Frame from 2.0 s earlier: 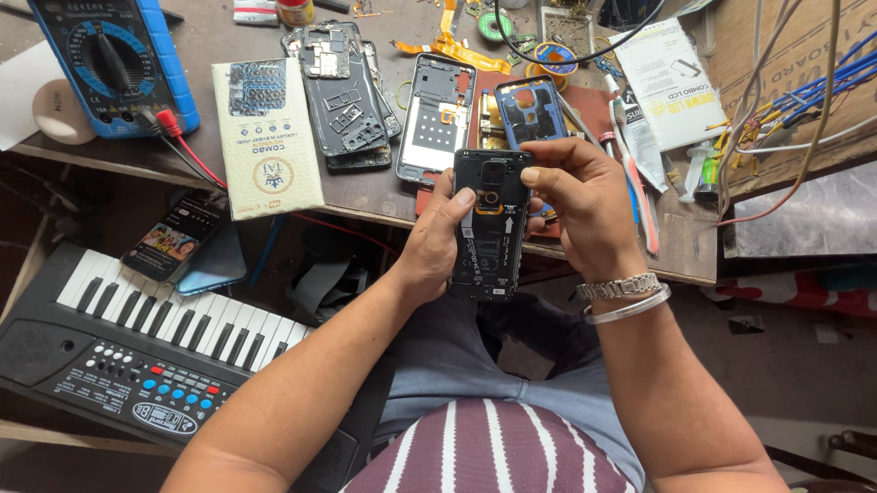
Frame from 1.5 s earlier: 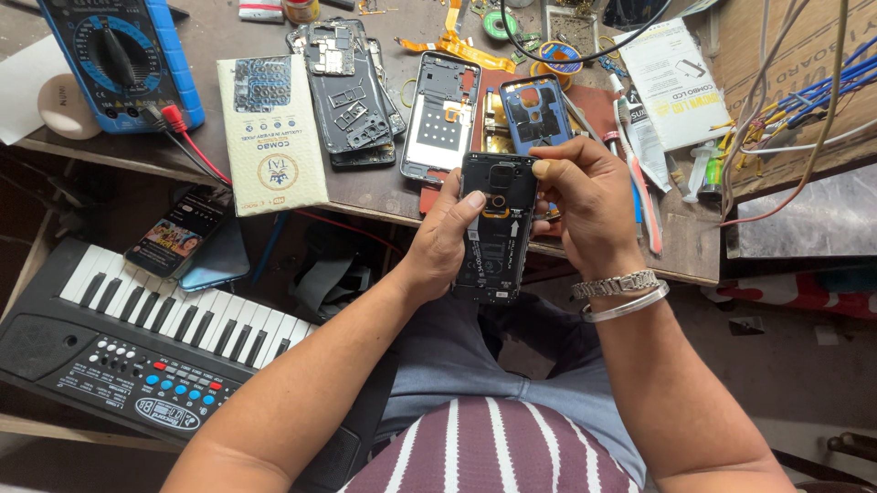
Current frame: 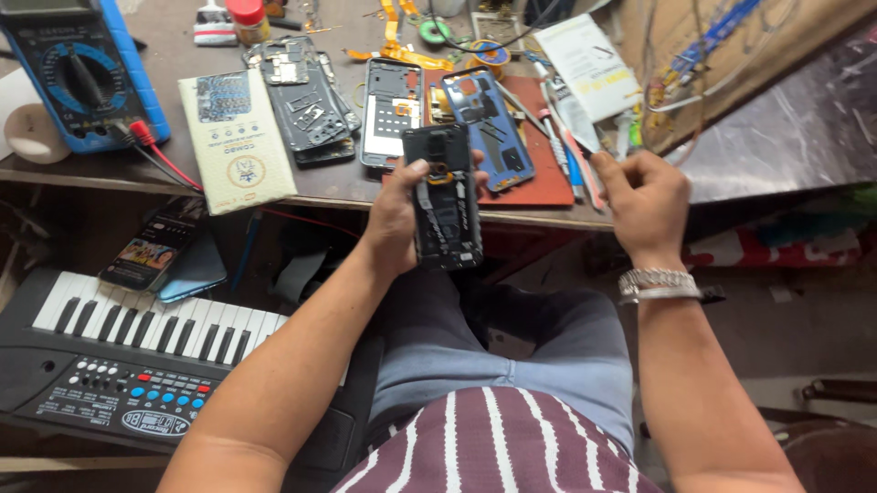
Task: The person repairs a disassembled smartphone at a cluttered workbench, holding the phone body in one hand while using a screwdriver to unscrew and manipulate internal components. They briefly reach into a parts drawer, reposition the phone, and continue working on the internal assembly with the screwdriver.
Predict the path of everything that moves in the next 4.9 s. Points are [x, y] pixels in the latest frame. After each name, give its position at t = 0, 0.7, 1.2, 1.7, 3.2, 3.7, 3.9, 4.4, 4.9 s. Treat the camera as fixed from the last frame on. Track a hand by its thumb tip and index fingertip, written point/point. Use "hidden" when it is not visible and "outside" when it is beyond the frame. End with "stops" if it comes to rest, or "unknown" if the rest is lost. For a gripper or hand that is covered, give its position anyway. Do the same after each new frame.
silver precision screwdriver with pink cap: hidden hidden [584, 136] [569, 140] [517, 108] [493, 116] [476, 129] [482, 121] [484, 123]
right hand: [597, 155]/[605, 174] [562, 136]/[578, 95] [550, 156]/[635, 118] [537, 160]/[618, 114] [482, 130]/[575, 73] [466, 139]/[528, 81] [483, 131]/[505, 108] [494, 115]/[516, 90] [480, 124]/[520, 90]

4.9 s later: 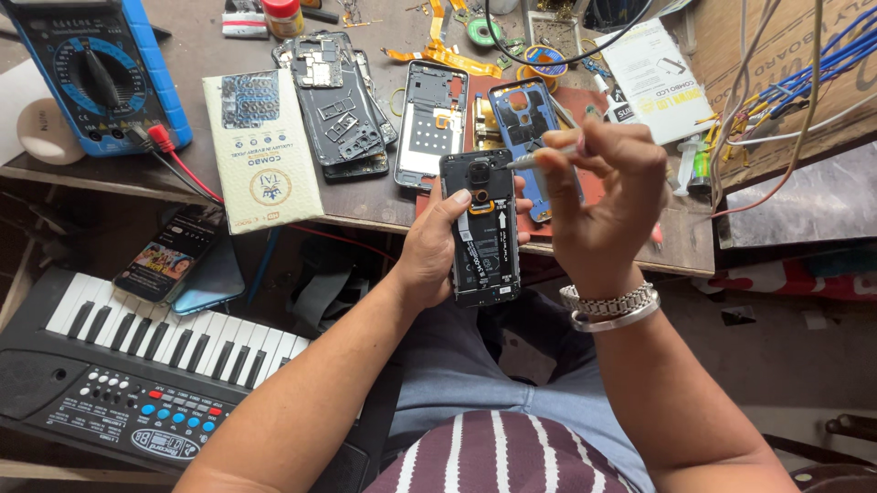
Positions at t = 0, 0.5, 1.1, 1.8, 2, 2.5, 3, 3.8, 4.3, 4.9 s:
silver precision screwdriver with pink cap: [543, 157] [653, 167] [638, 183] [598, 173] [544, 170] [530, 172] [523, 178] [490, 202] [491, 202] [569, 165]
left hand: [467, 189]/[497, 168] [465, 194]/[499, 170] [437, 176]/[507, 175] [423, 173]/[509, 175] [424, 173]/[503, 177] [425, 174]/[503, 175] [428, 172]/[503, 179] [428, 168]/[504, 167] [428, 172]/[507, 173] [426, 170]/[508, 184]
right hand: [537, 157]/[592, 126] [616, 174]/[732, 144] [606, 194]/[691, 160] [567, 191]/[679, 150] [513, 189]/[617, 135] [495, 194]/[587, 138] [486, 199]/[567, 150] [490, 197]/[537, 180] [501, 192]/[543, 179] [531, 175]/[637, 132]

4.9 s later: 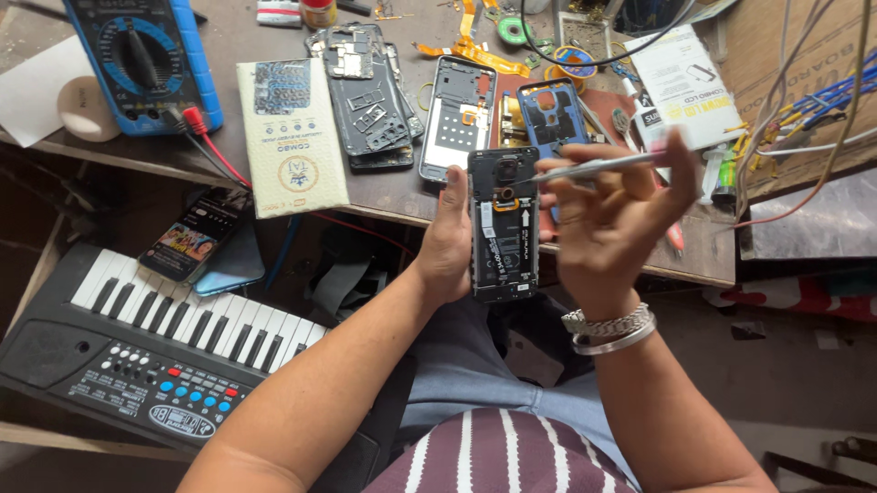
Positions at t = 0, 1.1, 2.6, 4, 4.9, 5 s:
silver precision screwdriver with pink cap: [598, 167] [664, 193] [608, 170] [588, 184] [582, 193] [587, 178]
left hand: [451, 166]/[531, 185] [450, 169]/[533, 169] [452, 173]/[533, 171] [457, 170]/[539, 182] [486, 180]/[514, 170] [485, 180]/[516, 168]
right hand: [558, 176]/[669, 137] [641, 201]/[725, 169] [594, 182]/[681, 133] [608, 182]/[638, 161] [589, 178]/[635, 167] [581, 180]/[636, 146]

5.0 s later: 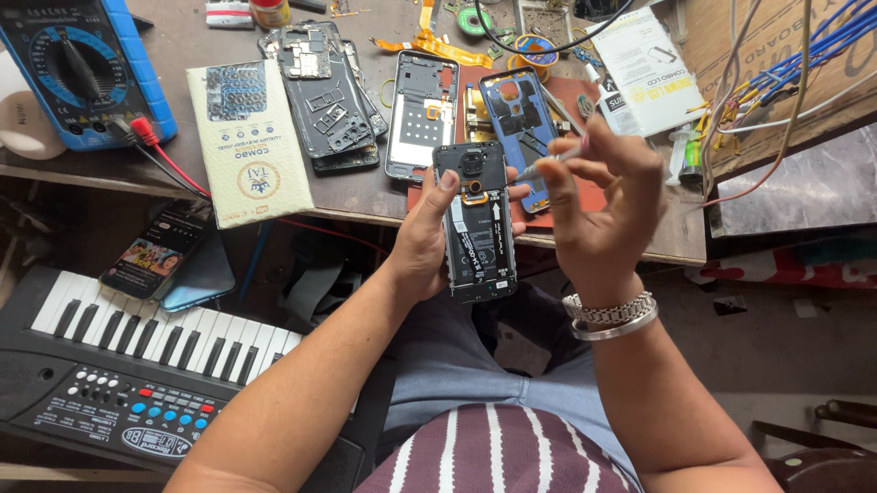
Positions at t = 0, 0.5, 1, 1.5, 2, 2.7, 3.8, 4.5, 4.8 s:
silver precision screwdriver with pink cap: [551, 162] [643, 157] [632, 162] [609, 143] [612, 143] [546, 120] [546, 119] [501, 146] [503, 141]
left hand: [450, 171]/[482, 157] [457, 174]/[482, 157] [467, 183]/[482, 157] stops
right hand: [545, 165]/[595, 126] [619, 164]/[727, 135] [607, 172]/[698, 144] [585, 154]/[664, 118] [591, 151]/[682, 120] [524, 137]/[616, 80] [523, 138]/[613, 83] [486, 146]/[520, 127] [493, 126]/[544, 106]

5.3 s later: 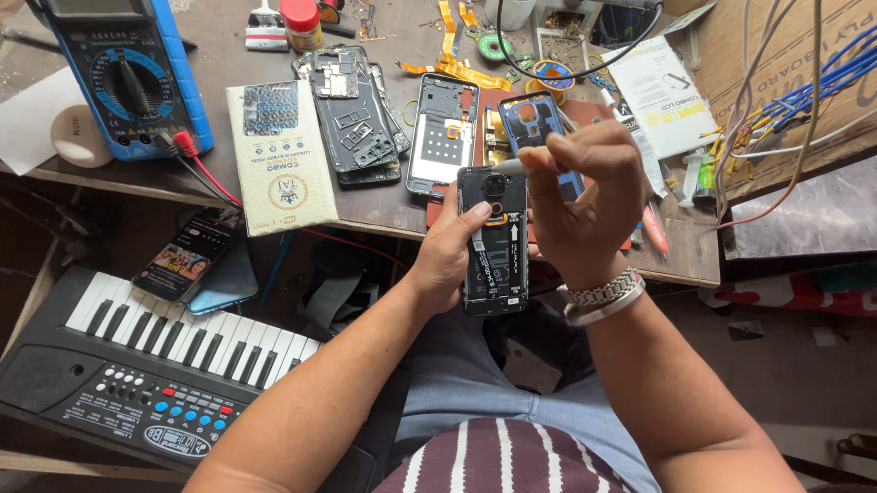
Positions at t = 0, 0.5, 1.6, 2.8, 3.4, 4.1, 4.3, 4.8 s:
silver precision screwdriver with pink cap: [521, 164] [539, 134] [620, 133] [589, 154] [591, 151] [591, 158] [584, 161] [560, 158]
right hand: [521, 148]/[558, 141] [510, 160]/[578, 102] [599, 139]/[683, 95] [570, 164]/[660, 128] [572, 162]/[665, 126] [571, 167]/[656, 135] [564, 170]/[645, 138] [574, 165]/[604, 132]

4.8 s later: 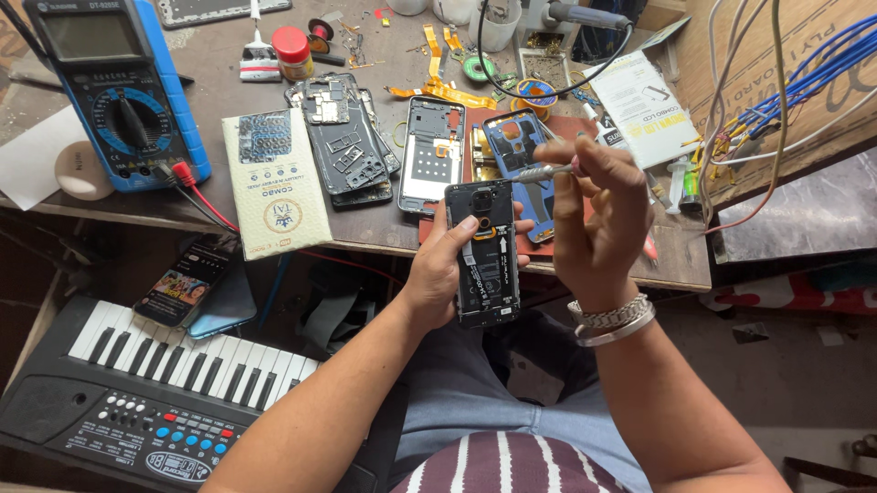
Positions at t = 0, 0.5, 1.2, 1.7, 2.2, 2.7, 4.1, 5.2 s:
silver precision screwdriver with pink cap: [543, 173] [542, 165] [551, 176] [612, 150] [597, 154] [613, 163] [557, 191] [516, 210]
right hand: [556, 179]/[582, 146] [551, 181]/[587, 143] [553, 167]/[599, 141] [584, 159]/[673, 118] [572, 166]/[646, 122] [584, 172]/[676, 135] [533, 202]/[603, 167] [497, 221]/[542, 183]

